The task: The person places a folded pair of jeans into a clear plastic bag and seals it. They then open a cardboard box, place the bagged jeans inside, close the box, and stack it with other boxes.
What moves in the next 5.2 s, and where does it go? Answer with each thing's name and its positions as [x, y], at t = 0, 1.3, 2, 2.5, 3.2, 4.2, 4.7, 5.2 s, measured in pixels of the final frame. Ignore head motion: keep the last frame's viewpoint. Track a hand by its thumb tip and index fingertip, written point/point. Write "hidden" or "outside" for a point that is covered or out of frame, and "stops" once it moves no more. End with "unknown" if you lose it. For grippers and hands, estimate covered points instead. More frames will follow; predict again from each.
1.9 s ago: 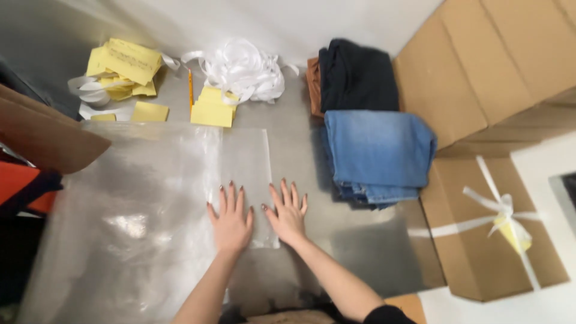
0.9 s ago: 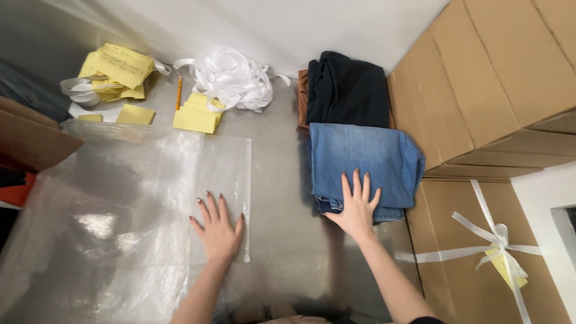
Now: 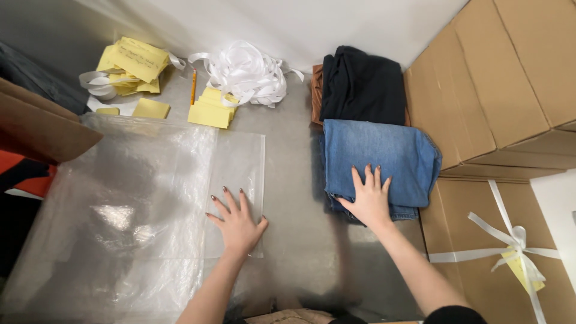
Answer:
folded light blue jeans: [380, 165] [371, 178] [346, 218] [321, 249] [325, 244] [322, 246] [323, 246] [308, 214]
clear plastic bag: [187, 192] [187, 192] [187, 192] [187, 192] [182, 193] [179, 195] [179, 195] [176, 198]
left hand: [261, 220]/[240, 193] [299, 199]/[285, 187] [317, 228]/[307, 216] [289, 239]/[282, 233] [255, 201]/[253, 200] [254, 206]/[247, 205] [245, 210]/[243, 213] [232, 209]/[229, 215]
right hand: [341, 200]/[354, 169] [395, 196]/[390, 187] [342, 231]/[339, 198] [293, 214]/[290, 197] [303, 210]/[302, 192] [300, 209]/[299, 192] [311, 212]/[309, 190] [296, 182]/[298, 164]

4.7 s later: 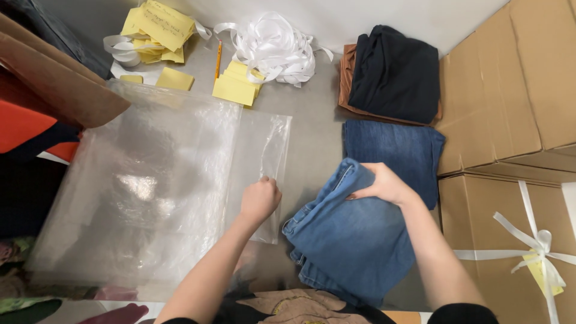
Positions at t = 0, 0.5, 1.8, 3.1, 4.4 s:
folded light blue jeans: [349, 234] [337, 203] [318, 214] [321, 217] [314, 216]
clear plastic bag: [207, 171] [207, 175] [202, 180] [216, 180] [220, 185]
left hand: [272, 192]/[270, 194] [262, 190]/[259, 196] [265, 177]/[264, 175] [293, 163]/[291, 163] [292, 142]/[290, 143]
right hand: [347, 200]/[345, 177] [335, 168]/[337, 149] [290, 161]/[299, 150] [295, 160]/[303, 147] [315, 168]/[319, 167]

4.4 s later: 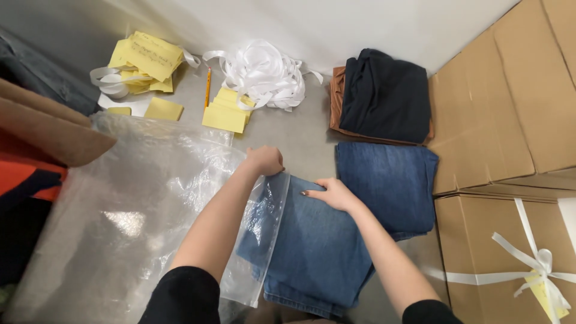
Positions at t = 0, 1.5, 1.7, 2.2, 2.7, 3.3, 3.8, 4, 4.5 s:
folded light blue jeans: [308, 245] [297, 241] [296, 243] [290, 236] [283, 231] [288, 221] [296, 222] [300, 218] [290, 214]
clear plastic bag: [209, 216] [198, 217] [196, 220] [197, 223] [199, 216] [213, 202] [215, 197] [217, 195] [225, 193]
left hand: [282, 167]/[281, 168] [248, 294]/[251, 301] [247, 295]/[250, 301] [249, 299]/[254, 308] [253, 296]/[257, 307] [256, 299]/[246, 323] [298, 157]/[293, 152] [303, 160]/[295, 157] [312, 163]/[311, 165]
right hand: [306, 195]/[311, 193] [289, 304]/[275, 264] [285, 300]/[271, 268] [270, 277]/[256, 257] [260, 286]/[242, 258] [305, 206]/[310, 192] [308, 200]/[317, 182] [309, 197]/[319, 183] [304, 194]/[311, 175]

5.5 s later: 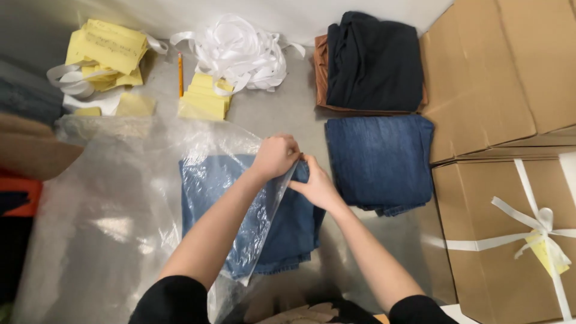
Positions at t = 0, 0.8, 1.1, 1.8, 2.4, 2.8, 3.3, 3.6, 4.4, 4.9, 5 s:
folded light blue jeans: [252, 212] [242, 233] [236, 234] [214, 220] [182, 193] [162, 190] [138, 179] [123, 180] [136, 190] stops
clear plastic bag: [207, 193] [193, 208] [190, 208] [191, 211] [173, 204] [173, 202] [165, 202] [164, 201] [177, 195] stops
left hand: [298, 153]/[295, 155] [246, 293]/[249, 297] [243, 285]/[246, 292] [250, 290]/[252, 298] [247, 287]/[246, 303] [247, 287]/[245, 297] [240, 292]/[240, 304] [236, 295]/[237, 306] [233, 291]/[236, 308] [243, 284]/[246, 304] [245, 284]/[249, 301]
right hand: [283, 184]/[298, 157] [276, 284]/[261, 253] [266, 279]/[255, 252] [266, 282]/[248, 241] [241, 249]/[207, 221] [233, 241]/[195, 213] [180, 234]/[161, 199] [156, 233]/[135, 199] [272, 158]/[273, 168] [277, 190]/[279, 197] [274, 235]/[274, 243]

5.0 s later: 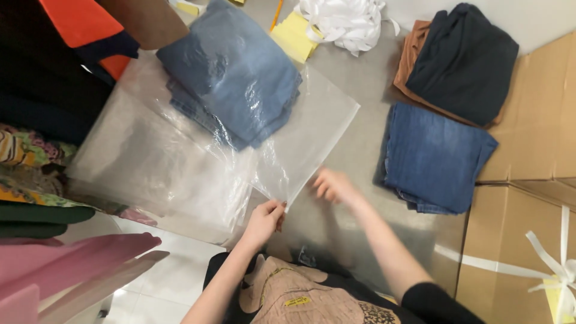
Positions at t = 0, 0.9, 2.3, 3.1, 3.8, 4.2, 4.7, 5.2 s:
clear plastic bag: [256, 101] [258, 105] [263, 112] [256, 102] [241, 87] [232, 82] [233, 86] [224, 68]
left hand: [286, 204]/[284, 220] [285, 207]/[283, 220] [282, 213]/[278, 235] [264, 179]/[271, 164] [236, 163]/[236, 176] [221, 146]/[241, 164] [211, 154]/[178, 144] [263, 119]/[248, 93]
right hand: [322, 175]/[315, 185] [289, 195]/[288, 202] [364, 112]/[364, 129] [339, 112]/[337, 117] [345, 97]/[342, 93] [331, 72]/[327, 74] [295, 55]/[299, 63] [270, 63]/[280, 36]

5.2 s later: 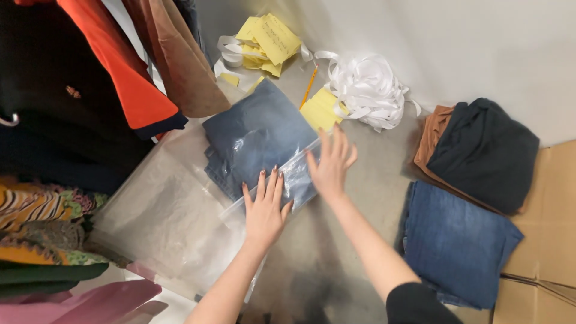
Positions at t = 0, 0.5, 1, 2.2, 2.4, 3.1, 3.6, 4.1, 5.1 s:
folded light blue jeans: [263, 146] [263, 146] [263, 146] [264, 158] [267, 158] [303, 239] [301, 244] [301, 248] [218, 203]
clear plastic bag: [263, 151] [260, 149] [262, 153] [260, 170] [261, 175] [305, 253] [304, 256] [302, 259] [213, 210]
left hand: [293, 201]/[282, 175] [290, 206]/[281, 179] [275, 236]/[266, 200] [210, 244]/[227, 215] [199, 223]/[212, 207] [259, 198]/[256, 197] [263, 207]/[248, 202] [256, 202]/[251, 200] [226, 185]/[214, 162]
right hand: [307, 150]/[320, 130] [287, 176]/[299, 150] [321, 166]/[334, 142] [337, 160]/[334, 162] [349, 149]/[341, 153] [385, 195]/[386, 196] [355, 213]/[360, 209] [348, 227]/[355, 218] [251, 207]/[267, 181]

